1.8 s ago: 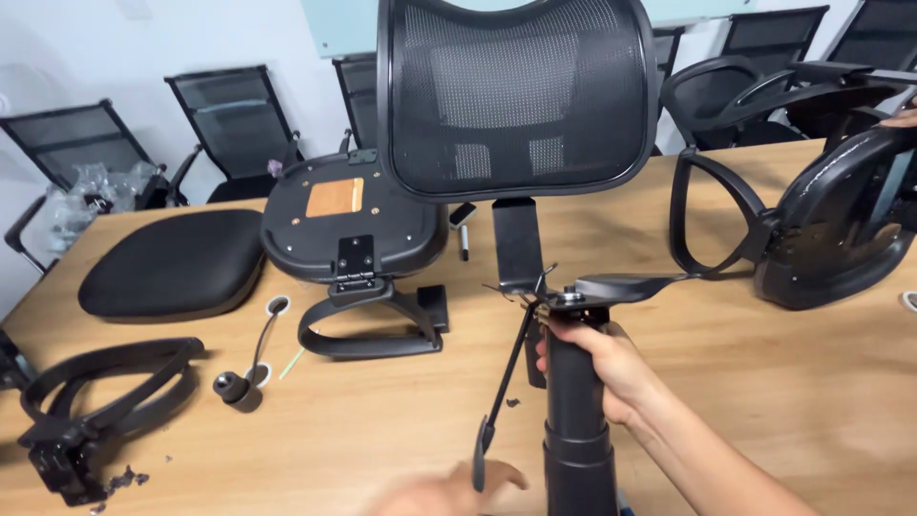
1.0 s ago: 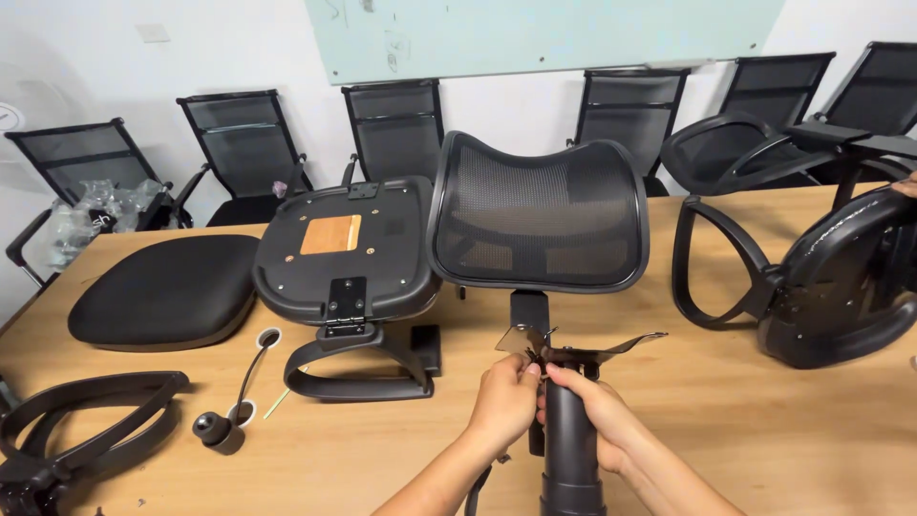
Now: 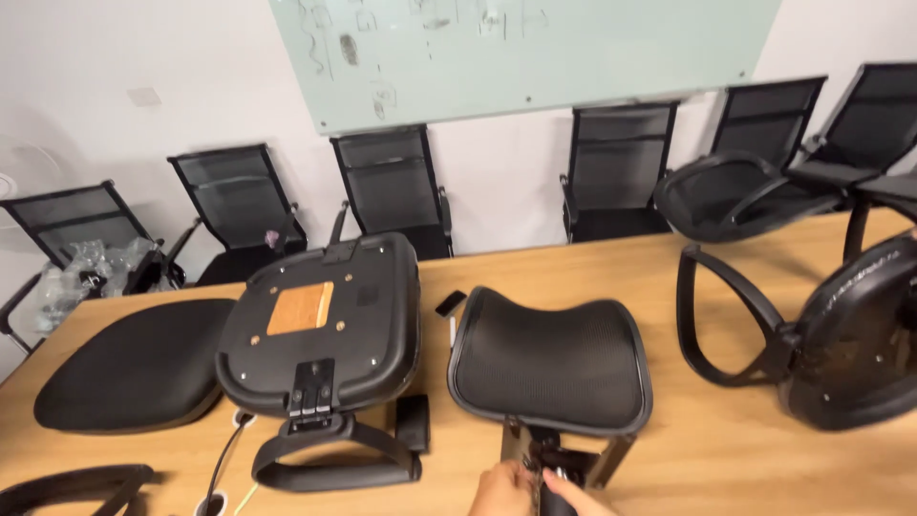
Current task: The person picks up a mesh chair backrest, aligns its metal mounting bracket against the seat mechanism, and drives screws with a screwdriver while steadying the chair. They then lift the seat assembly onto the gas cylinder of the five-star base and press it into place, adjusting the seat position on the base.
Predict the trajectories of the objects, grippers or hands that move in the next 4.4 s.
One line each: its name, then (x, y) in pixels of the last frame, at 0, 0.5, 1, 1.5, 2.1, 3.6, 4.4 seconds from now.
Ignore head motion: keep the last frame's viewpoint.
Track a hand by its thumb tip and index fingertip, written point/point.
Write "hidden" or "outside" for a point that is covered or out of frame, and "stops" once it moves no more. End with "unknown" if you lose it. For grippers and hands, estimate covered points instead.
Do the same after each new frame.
chair frame with mesh backrest, gas cylinder and star base: (556, 459) (556, 457) (560, 486) (560, 508) (556, 490) outside (494, 491)
left hand: (525, 467)/(526, 472) (541, 427)/(497, 394) (538, 448)/(521, 418) (500, 482)/(480, 416) (354, 451)/(341, 415) (283, 360)/(287, 364) (296, 381)/(295, 375)

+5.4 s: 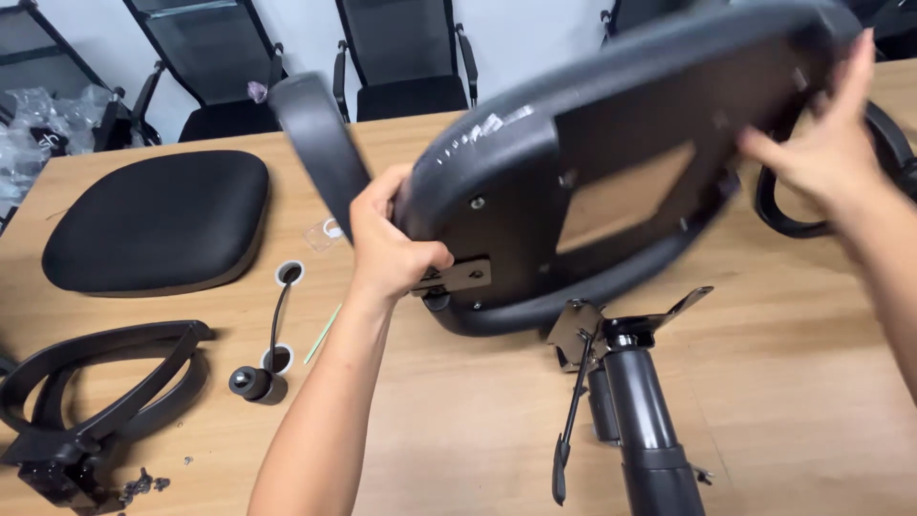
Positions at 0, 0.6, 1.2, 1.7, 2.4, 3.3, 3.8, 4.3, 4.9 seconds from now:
black seat pan with armrests: (609, 179) (595, 242) (611, 247) (619, 246) (615, 262) (623, 261) (624, 258) (624, 250) (625, 240)
left hand: (441, 243)/(426, 169) (464, 268)/(473, 210) (556, 260)/(560, 177) (563, 263)/(571, 207) (559, 289)/(568, 227) (566, 276)/(577, 215) (554, 264)/(571, 197) (564, 259)/(577, 200) (559, 249)/(560, 187)
right hand: (749, 137)/(855, 52) (718, 242)/(733, 188) (719, 256)/(735, 207) (734, 234)/(744, 189) (734, 253)/(747, 200) (662, 272)/(676, 271) (679, 281)/(684, 282) (658, 279)/(661, 272) (667, 277)/(671, 263)

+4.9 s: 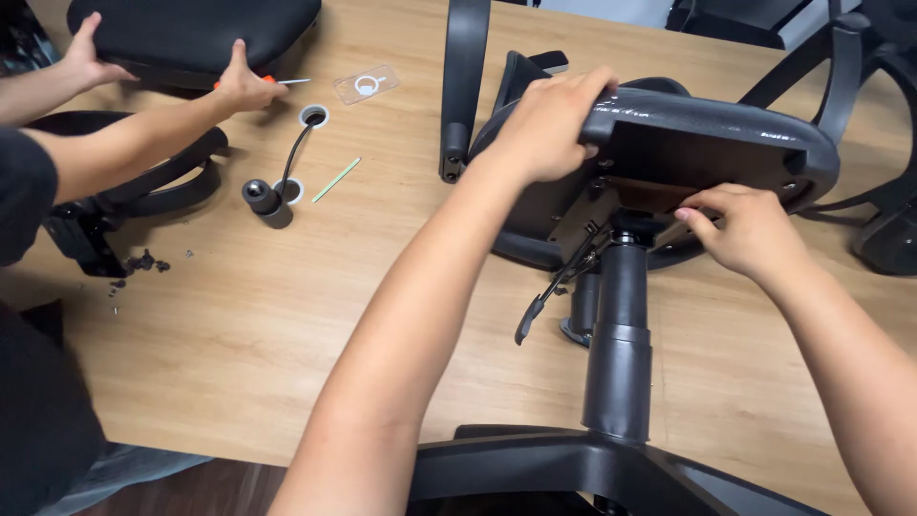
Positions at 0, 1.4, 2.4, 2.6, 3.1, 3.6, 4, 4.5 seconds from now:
black seat pan with armrests: (652, 169) (632, 168) (619, 165) (624, 164) (627, 164) (635, 166) (632, 163) (620, 167)
left hand: (591, 152)/(615, 83) (572, 157)/(583, 70) (566, 153)/(551, 91) (563, 145)/(545, 76) (557, 146)/(547, 69) (553, 123)/(565, 57) (545, 121)/(564, 59) (562, 161)/(563, 78)
right hand: (680, 212)/(688, 202) (703, 178)/(750, 118) (730, 152)/(750, 113) (723, 149)/(747, 106) (730, 154)/(757, 108) (728, 141)/(759, 84) (723, 144)/(767, 92) (712, 159)/(751, 110)

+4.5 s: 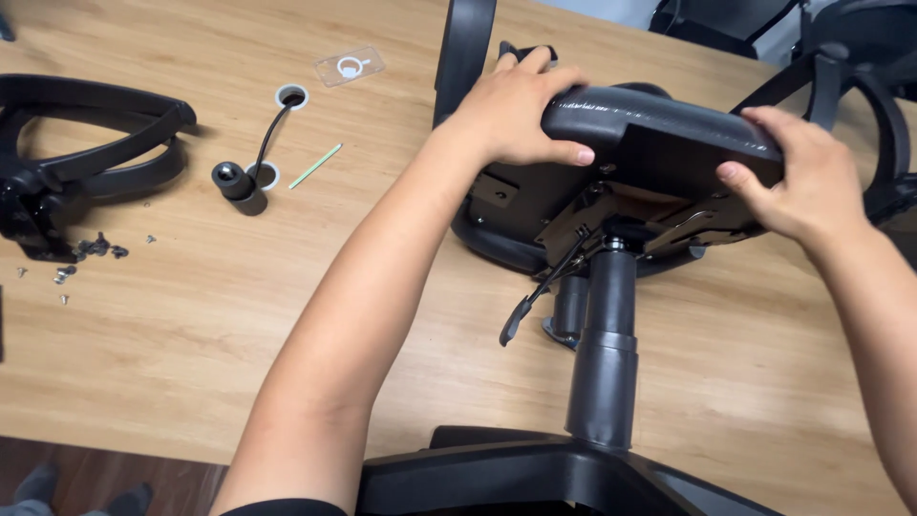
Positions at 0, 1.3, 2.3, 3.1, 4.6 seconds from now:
black seat pan with armrests: (630, 175) (641, 179) (685, 181) (679, 186) (633, 214)
left hand: (574, 166)/(581, 79) (593, 169)/(620, 77) (703, 192)/(719, 127) (684, 198)/(710, 118) (761, 153)/(749, 155)
right hand: (720, 172)/(762, 125) (774, 142)/(764, 124) (683, 221)/(684, 240) (734, 214)/(729, 218) (720, 219)/(715, 207)

